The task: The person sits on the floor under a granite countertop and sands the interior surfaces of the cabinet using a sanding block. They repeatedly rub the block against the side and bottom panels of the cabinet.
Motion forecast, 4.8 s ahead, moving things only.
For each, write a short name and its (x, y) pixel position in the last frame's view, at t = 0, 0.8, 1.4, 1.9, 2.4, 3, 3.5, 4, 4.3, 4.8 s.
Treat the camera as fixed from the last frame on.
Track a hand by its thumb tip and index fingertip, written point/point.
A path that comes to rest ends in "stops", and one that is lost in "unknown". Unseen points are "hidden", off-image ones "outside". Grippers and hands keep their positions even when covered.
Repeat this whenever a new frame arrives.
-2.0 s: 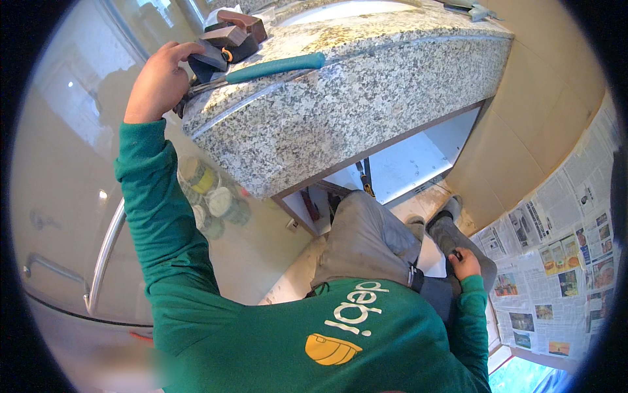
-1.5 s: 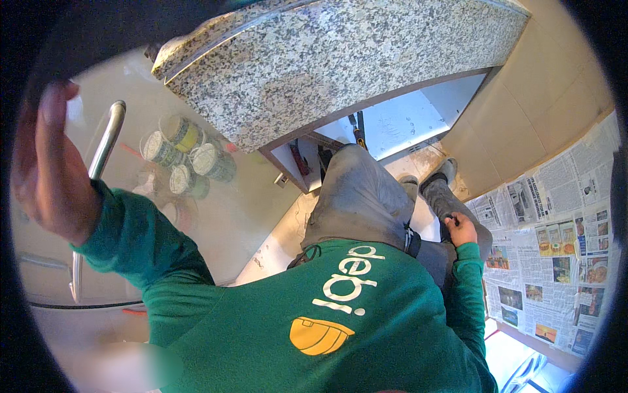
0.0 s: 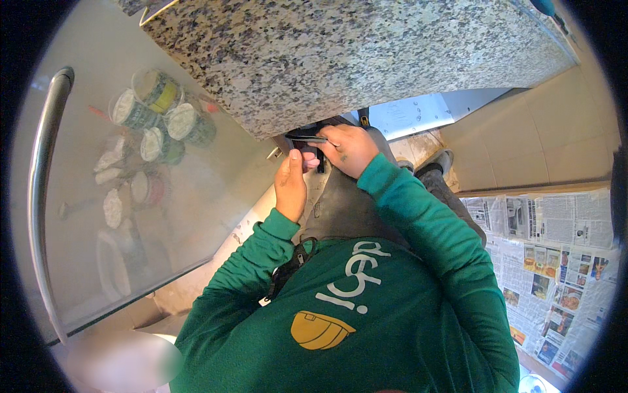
dark grey sanding block: (306, 136) (319, 130) (316, 133) (314, 134) (312, 134) (310, 136) (307, 138) (310, 134) (397, 126) (449, 167)
left hand: (292, 152)/(311, 157) (313, 131)/(322, 134) (314, 133)/(320, 133) (318, 136)/(318, 132) (318, 130)/(316, 129) (309, 131)/(320, 128) (302, 130)/(314, 127) (300, 130)/(320, 132) (332, 135)/(338, 149) (312, 118)/(323, 123)
right hand: (322, 144)/(324, 138) (331, 136)/(334, 133) (331, 138)/(335, 135) (326, 142)/(322, 137) (328, 140)/(325, 134) (324, 145)/(323, 132) (322, 149)/(320, 139) (323, 144)/(320, 138) (408, 139)/(411, 134) (464, 166)/(465, 160)

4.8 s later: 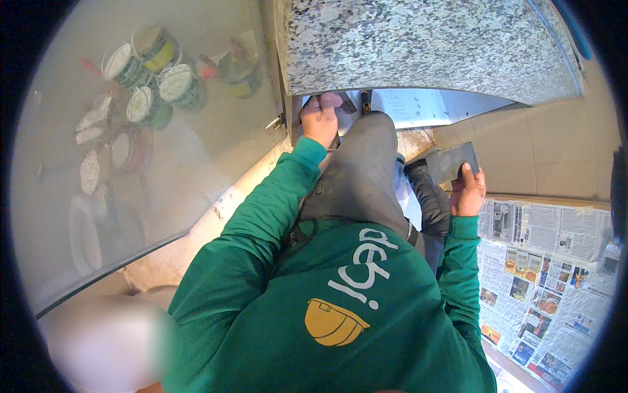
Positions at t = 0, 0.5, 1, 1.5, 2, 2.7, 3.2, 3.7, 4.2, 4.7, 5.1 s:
dark grey sanding block: (452, 162) (418, 150) (354, 113) (347, 103) (352, 103) (347, 102) (349, 100) (343, 100) (335, 100) (343, 98) (347, 99)
left hand: (328, 91)/(336, 99) (316, 97)/(346, 107) (352, 108)/(351, 104) (348, 102)/(341, 94) (351, 99)/(344, 86) (341, 98)/(334, 85) (337, 96)/(332, 88) (328, 96)/(328, 90) (323, 96)/(324, 92) (327, 96)/(327, 92) (330, 97)/(329, 91)
right hand: (467, 163)/(468, 157) (432, 135)/(433, 126) (363, 112)/(366, 103) (362, 107)/(364, 100) (364, 104)/(370, 97) (355, 104)/(365, 111) (354, 104)/(361, 108) (349, 106)/(356, 110) (339, 108)/(349, 114) (345, 105)/(354, 111) (348, 107)/(355, 111)

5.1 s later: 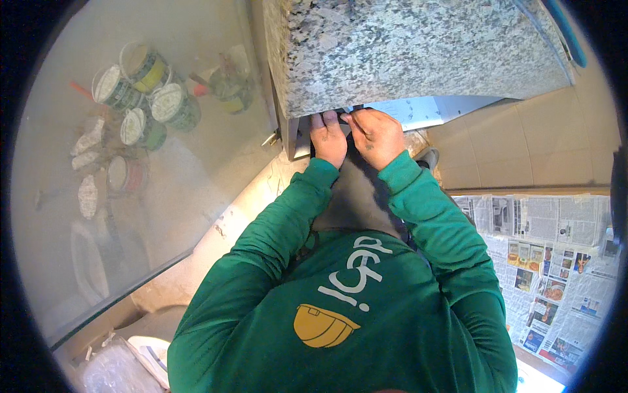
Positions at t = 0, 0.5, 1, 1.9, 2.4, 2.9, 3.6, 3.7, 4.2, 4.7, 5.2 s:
dark grey sanding block: (341, 112) (332, 114) (383, 136) (433, 194) (431, 194) (430, 193) (433, 168) (428, 154) (377, 150) (317, 130) (322, 128)
small thin dark blade: hidden hidden (422, 131) hidden hidden hidden hidden hidden hidden (387, 196) (386, 197)
left hand: (324, 110)/(323, 104) (320, 112)/(320, 107) (335, 121)/(340, 118) (314, 118)/(308, 107) (323, 126)/(318, 107) (318, 133)/(322, 119) (362, 157)/(372, 160) (380, 164)/(384, 160) (398, 170)/(388, 149) (332, 139)/(339, 127) (320, 126)/(327, 114)
right hand: (344, 121)/(351, 124) (338, 121)/(345, 124) (410, 138)/(411, 141) (447, 201)/(443, 208) (445, 201)/(441, 207) (445, 201)/(440, 207) (450, 187)/(449, 185) (440, 184)/(444, 178) (394, 192)/(402, 172) (376, 200)/(378, 187) (378, 200)/(378, 189)

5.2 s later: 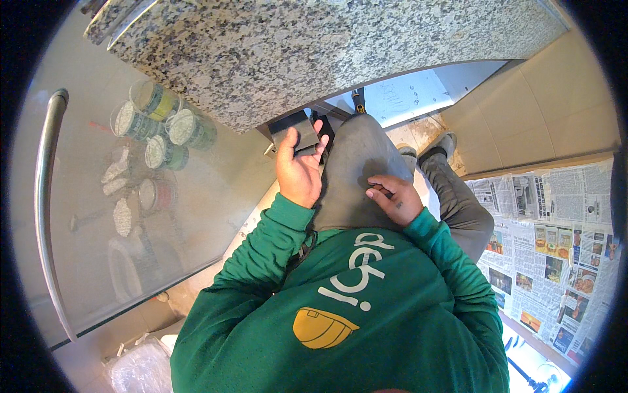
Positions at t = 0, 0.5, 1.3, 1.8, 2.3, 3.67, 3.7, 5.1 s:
dark grey sanding block: (294, 133) (293, 131) (295, 125) (303, 120) (341, 107) (345, 106) (350, 103) (322, 117)
left hand: (290, 131)/(299, 118) (291, 129)/(296, 118) (298, 119)/(303, 117) (309, 115)/(312, 111) (347, 101)/(350, 99) (332, 107)/(337, 89) (344, 102)/(348, 85) (317, 128)/(318, 98)
right hand: (371, 194)/(373, 182) (371, 194)/(373, 182) (372, 194)/(372, 181) (372, 194)/(373, 182) (373, 194)/(374, 183) (423, 202)/(425, 200) stops

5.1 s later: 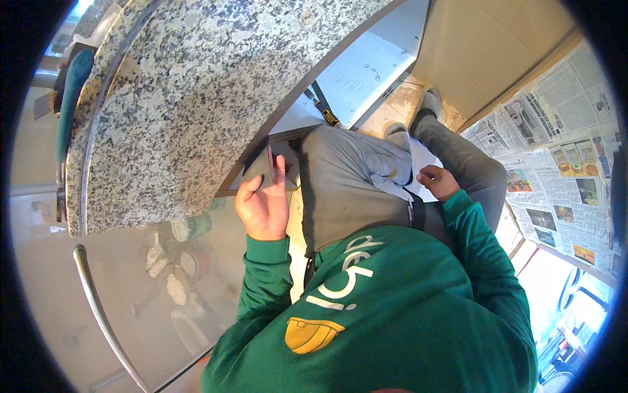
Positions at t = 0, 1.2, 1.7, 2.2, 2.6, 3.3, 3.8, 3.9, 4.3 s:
dark grey sanding block: (261, 164) (357, 149) (383, 136) (367, 139) (341, 145) (263, 176) (250, 186) (248, 186) (252, 174)
left hand: (258, 178)/(252, 148) (316, 133)/(320, 120) (255, 155)/(261, 138) (230, 198)/(233, 180) (239, 190)/(239, 172) (316, 200)/(307, 188) (327, 200)/(322, 187) (327, 201)/(323, 188) (328, 203)/(328, 192)
right hand: (417, 178)/(421, 177) (374, 137)/(359, 135) (397, 136)/(388, 129) (380, 138)/(370, 136) (350, 142)/(340, 139) (262, 169)/(257, 168) (245, 181)/(246, 170) (242, 183)/(243, 171) (248, 170)/(247, 163)

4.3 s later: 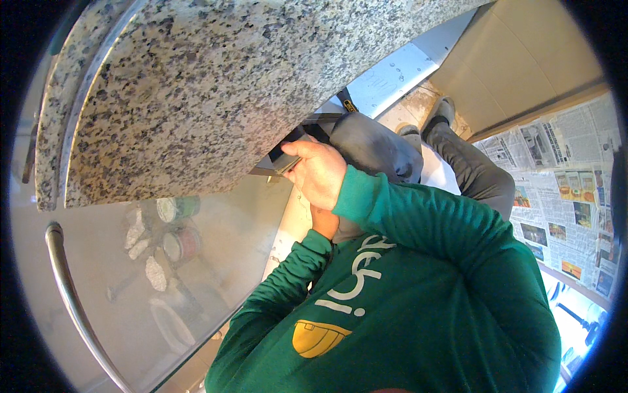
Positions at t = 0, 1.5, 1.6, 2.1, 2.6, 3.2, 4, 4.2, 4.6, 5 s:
dark grey sanding block: (286, 152) (316, 127) (294, 147) (286, 149) (350, 86) (365, 72) (442, 22) (416, 36) (431, 29) (453, 14)
left hand: (341, 196)/(341, 185) (333, 191)/(330, 178) (337, 191)/(336, 178) (329, 191)/(325, 174) (326, 188)/(322, 171) (367, 118)/(356, 108) (356, 129)/(344, 110) (356, 132)/(345, 117) (352, 130)/(341, 114) (352, 129)/(342, 111)
right hand: (283, 146)/(281, 139) (311, 124)/(304, 114) (291, 142)/(286, 134) (288, 142)/(286, 142) (339, 95)/(332, 90) (365, 70)/(373, 61) (437, 19)/(438, 23) (418, 30)/(427, 31) (427, 21)/(434, 26) (456, 11)/(455, 16)

